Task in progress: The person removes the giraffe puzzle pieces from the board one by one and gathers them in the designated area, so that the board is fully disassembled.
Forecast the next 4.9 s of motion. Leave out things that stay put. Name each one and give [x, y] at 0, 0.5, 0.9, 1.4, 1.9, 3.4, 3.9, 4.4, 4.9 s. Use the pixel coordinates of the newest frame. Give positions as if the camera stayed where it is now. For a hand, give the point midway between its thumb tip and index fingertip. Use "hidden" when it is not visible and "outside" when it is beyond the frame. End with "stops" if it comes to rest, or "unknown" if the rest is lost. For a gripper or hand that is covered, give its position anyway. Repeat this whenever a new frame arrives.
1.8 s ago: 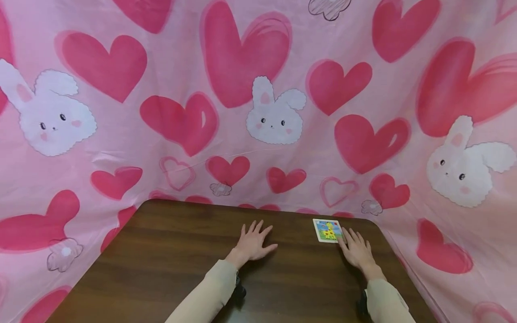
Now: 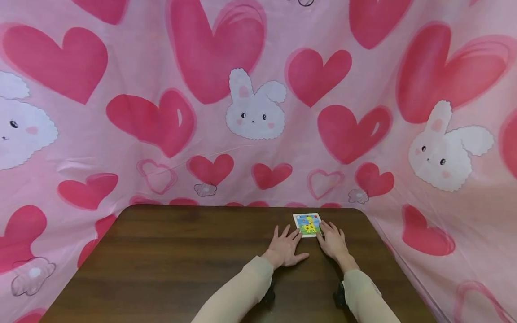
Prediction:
giraffe puzzle board: [309, 225] [303, 229] [295, 234] [282, 240] [272, 244] [238, 254] [225, 253] [219, 250] [216, 249]
left hand: [307, 246] [299, 251] [289, 256] [275, 266] [261, 262] [225, 258] [216, 258] [208, 255] [208, 253]
right hand: [320, 231] [313, 236] [305, 242] [293, 249] [285, 250] [249, 258] [237, 257] [229, 253] [222, 240]

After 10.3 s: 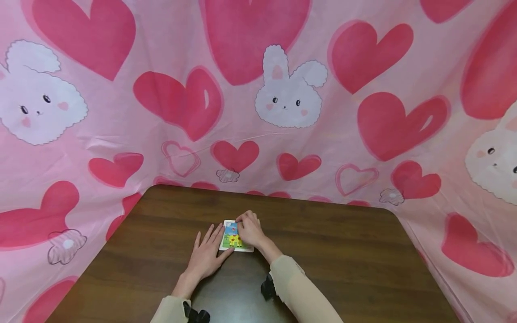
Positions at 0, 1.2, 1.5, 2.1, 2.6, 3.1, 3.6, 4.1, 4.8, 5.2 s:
blue and white corner puzzle piece: [229, 225] [229, 225] [229, 225] [229, 225] [230, 226] [230, 225] [230, 225] [229, 224] [252, 219] [265, 219]
right hand: [235, 225] [234, 228] [232, 227] [230, 228] [229, 227] [229, 228] [230, 227] [232, 224] [254, 220] [268, 220]

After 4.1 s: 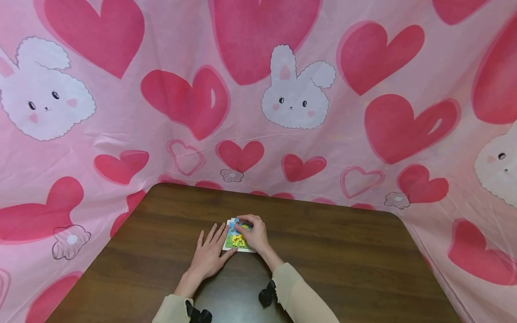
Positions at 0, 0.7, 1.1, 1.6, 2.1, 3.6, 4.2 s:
blue and white corner puzzle piece: [233, 223] [255, 220] [269, 220] [283, 218] stops
right hand: [235, 224] [257, 221] [271, 221] [286, 219] [284, 217] [254, 225] [240, 230]

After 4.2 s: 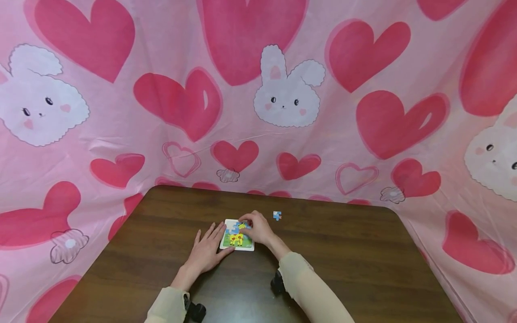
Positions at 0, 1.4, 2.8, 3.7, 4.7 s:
blue and yellow giraffe head puzzle piece: [240, 227] [240, 226] [269, 212] [300, 214] [308, 217]
right hand: [238, 229] [239, 228] [270, 214] [301, 215] [310, 219]

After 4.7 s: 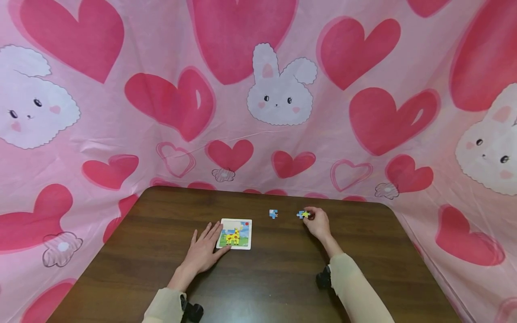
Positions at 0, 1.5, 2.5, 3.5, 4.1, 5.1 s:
right hand: [306, 216] [260, 223] [241, 232] [243, 228] [242, 228] [250, 222]

